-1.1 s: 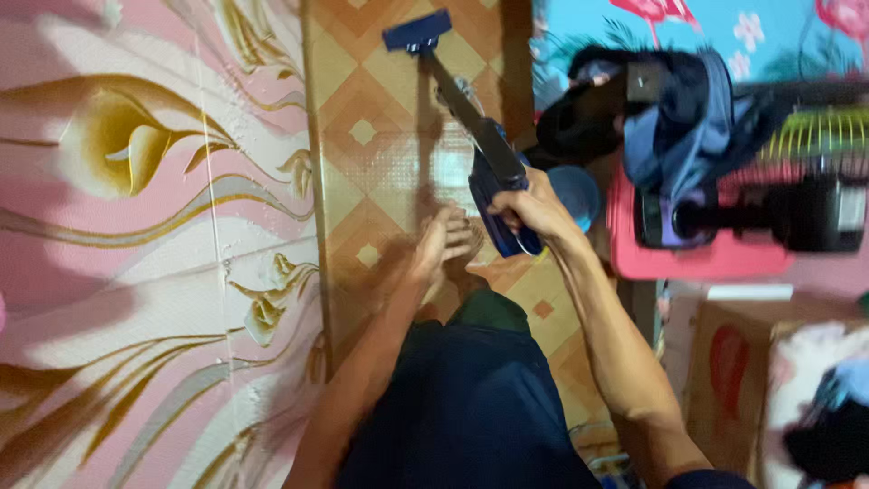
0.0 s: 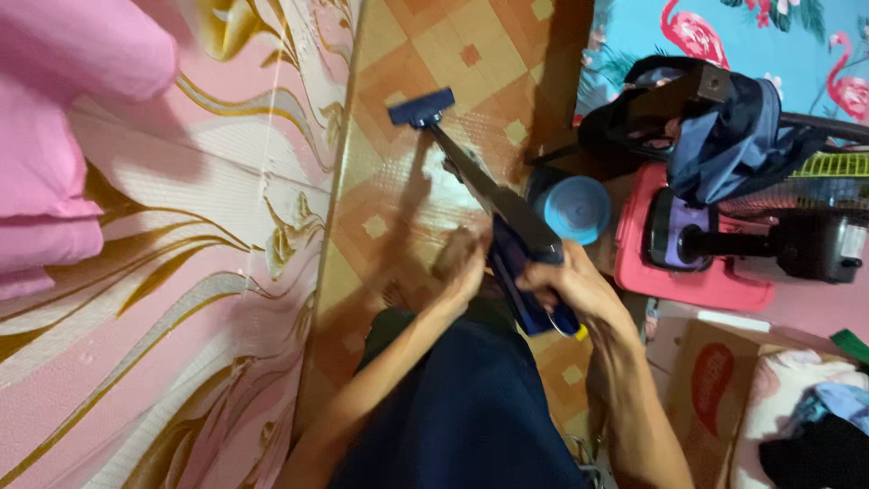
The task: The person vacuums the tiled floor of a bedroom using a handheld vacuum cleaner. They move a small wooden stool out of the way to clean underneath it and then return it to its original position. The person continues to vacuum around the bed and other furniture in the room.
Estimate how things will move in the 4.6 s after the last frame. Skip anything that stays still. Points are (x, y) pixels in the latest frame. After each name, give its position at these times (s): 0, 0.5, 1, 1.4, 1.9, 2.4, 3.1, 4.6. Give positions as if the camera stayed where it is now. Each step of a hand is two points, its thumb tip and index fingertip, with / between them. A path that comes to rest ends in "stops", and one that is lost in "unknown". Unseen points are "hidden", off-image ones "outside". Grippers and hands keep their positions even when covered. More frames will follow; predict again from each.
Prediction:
dark blue stick vacuum cleaner: (500, 224) (431, 98) (362, 175) (285, 369) (288, 375) (402, 307) (436, 388) outside
left hand: (483, 236)/(478, 236) (394, 178)/(400, 188) (351, 215)/(346, 181) (280, 403)/(245, 343) (244, 408)/(252, 357) (383, 290)/(403, 297) (419, 353)/(423, 368) outside/(567, 454)
right hand: (527, 284)/(535, 274) (422, 149)/(434, 147) (335, 206)/(338, 196) (262, 362)/(254, 361) (253, 383)/(252, 380) (388, 327)/(386, 325) (416, 411)/(419, 393) outside

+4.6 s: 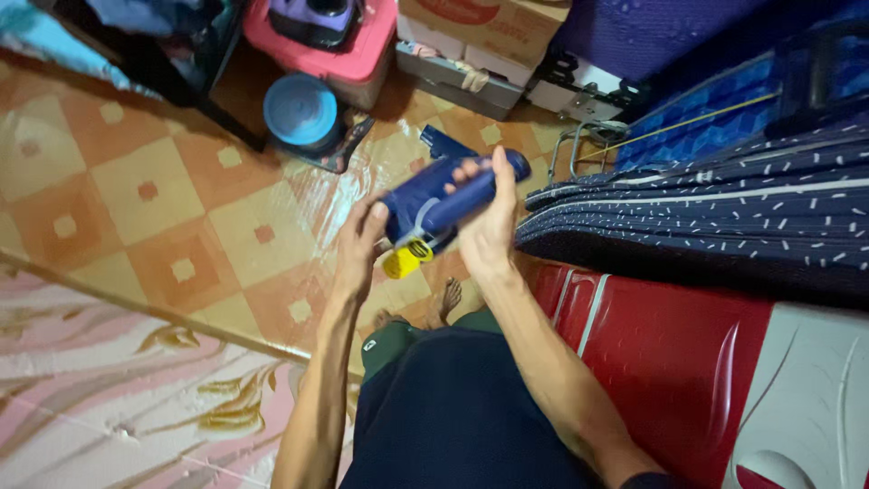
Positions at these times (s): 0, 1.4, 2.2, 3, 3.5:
dark blue stick vacuum cleaner: (441, 194) outside outside outside outside
left hand: (380, 211)/(380, 193) outside outside outside outside
right hand: (503, 159)/(486, 169) outside outside outside outside

